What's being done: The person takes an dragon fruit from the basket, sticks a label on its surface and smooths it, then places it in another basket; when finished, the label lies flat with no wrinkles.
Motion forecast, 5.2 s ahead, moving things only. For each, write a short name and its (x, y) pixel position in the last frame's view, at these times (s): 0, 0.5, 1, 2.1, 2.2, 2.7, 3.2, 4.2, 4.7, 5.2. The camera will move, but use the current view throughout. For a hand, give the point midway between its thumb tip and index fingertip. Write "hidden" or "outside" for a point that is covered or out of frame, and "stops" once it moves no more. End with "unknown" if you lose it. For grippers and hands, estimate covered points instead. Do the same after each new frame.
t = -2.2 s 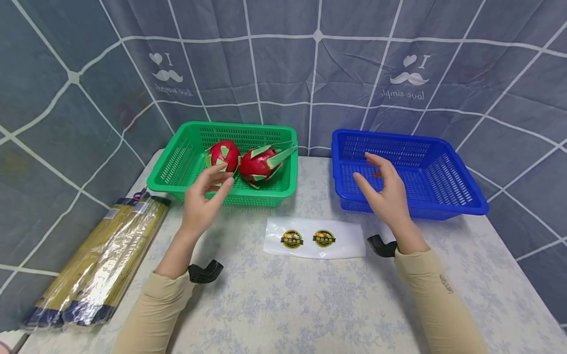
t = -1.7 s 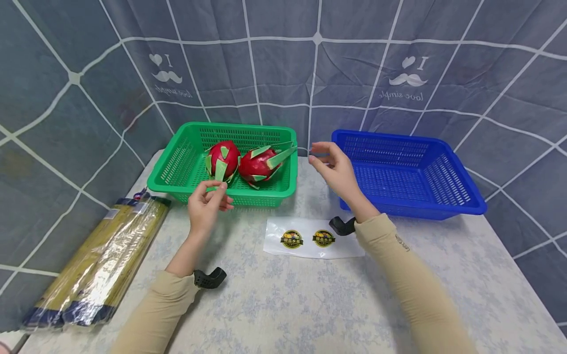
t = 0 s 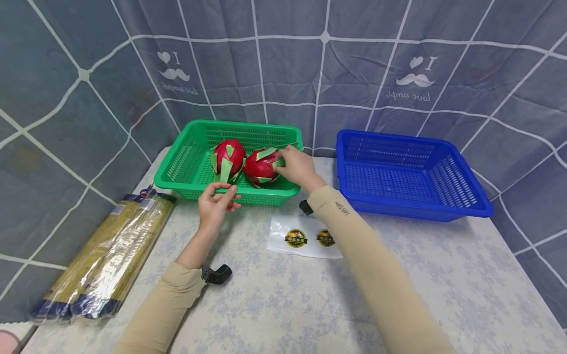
red dragon fruit with green leaves: (262, 166) (271, 158) (306, 192) (308, 242) (309, 243) (326, 254) (317, 267) stops
left hand: (230, 186) (230, 187) (247, 192) (293, 223) (290, 220) (280, 209) (311, 260) (296, 244) (280, 227) (280, 227)
right hand: (272, 166) (285, 159) (329, 195) (314, 248) (316, 247) (333, 256) (321, 268) (343, 249) (337, 235) (336, 240)

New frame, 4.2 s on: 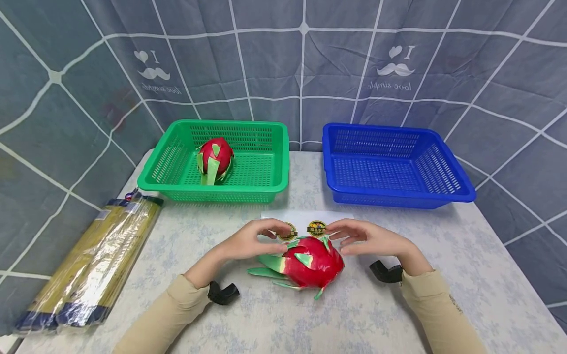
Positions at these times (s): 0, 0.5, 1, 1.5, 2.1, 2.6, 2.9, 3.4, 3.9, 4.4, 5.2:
red dragon fruit with green leaves: (309, 263) (309, 263) (309, 263) (309, 263) (310, 263) (308, 260) (299, 255) stops
round black and gold sticker: (317, 228) (317, 228) (318, 229) (316, 226) (335, 215) (330, 248) (320, 255) stops
left hand: (285, 239) (269, 223) (269, 223) (269, 224) (299, 249) (307, 261) (299, 256) (296, 255) (296, 254) (306, 247) (305, 242)
right hand: (331, 241) (326, 228) (325, 232) (324, 227) (341, 211) (333, 246) (326, 255) (323, 255) (321, 257) (313, 241) (308, 243)

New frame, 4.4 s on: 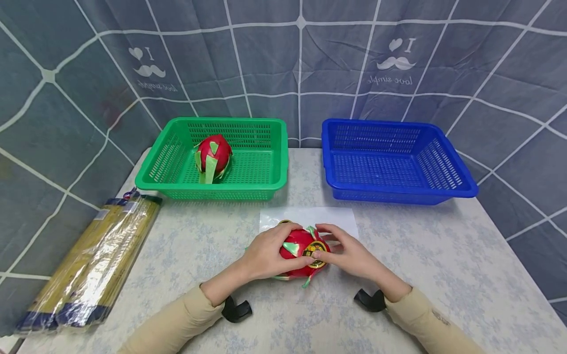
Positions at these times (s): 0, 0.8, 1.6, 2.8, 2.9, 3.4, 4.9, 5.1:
left hand: (305, 246) (303, 241) (304, 248) (299, 235) (298, 234) (297, 238) (302, 243) (302, 243)
right hand: (312, 240) (307, 241) (311, 248) (318, 229) (318, 229) (313, 235) (310, 238) (311, 243)

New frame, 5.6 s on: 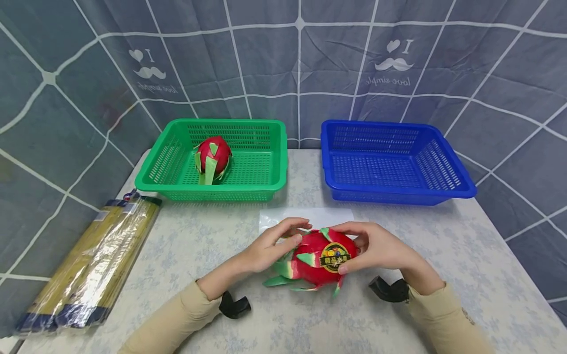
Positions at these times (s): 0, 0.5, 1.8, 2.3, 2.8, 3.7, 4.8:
red dragon fruit with green leaves: (320, 258) (380, 176) (364, 170) stops
round black and gold sticker: (335, 258) (410, 183) (372, 176) stops
left hand: (301, 229) (299, 198) (329, 180) (313, 189) (231, 130) (205, 143) (204, 159)
right hand: (334, 249) (399, 177) (377, 171) (352, 153) (298, 173) (283, 183) (282, 183)

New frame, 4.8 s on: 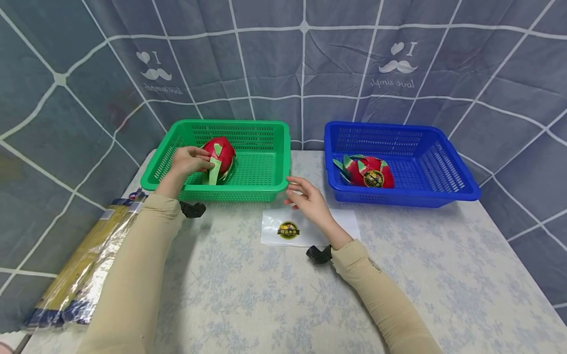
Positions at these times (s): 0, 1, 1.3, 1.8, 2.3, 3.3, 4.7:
red dragon fruit with green leaves: (218, 158) (230, 142) (266, 140) (317, 220) (314, 252) (306, 263) (305, 264)
left hand: (208, 159) (213, 144) (238, 148) (283, 220) (297, 247) (286, 252) (270, 226)
right hand: (284, 184) (286, 183) (313, 162) (330, 208) (327, 250) (324, 253) (286, 222)

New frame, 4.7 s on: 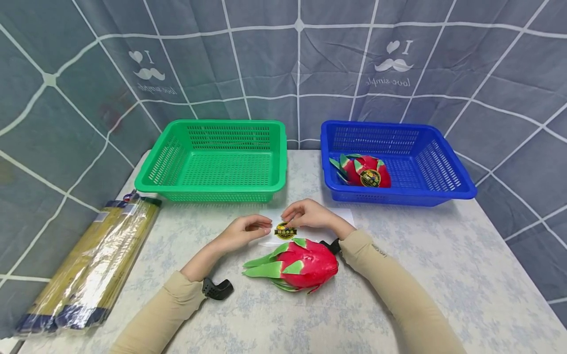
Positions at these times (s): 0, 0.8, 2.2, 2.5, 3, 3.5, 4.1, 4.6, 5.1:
round black and gold sticker: (285, 231) (319, 238) (316, 265) (313, 263) stops
left hand: (266, 227) (293, 258) (300, 254) (311, 250) (316, 255) (307, 242) (305, 242) (310, 252) (302, 240)
right hand: (283, 223) (317, 230) (311, 255) (306, 246) (303, 240) (310, 236) (305, 245) (310, 237) (303, 251)

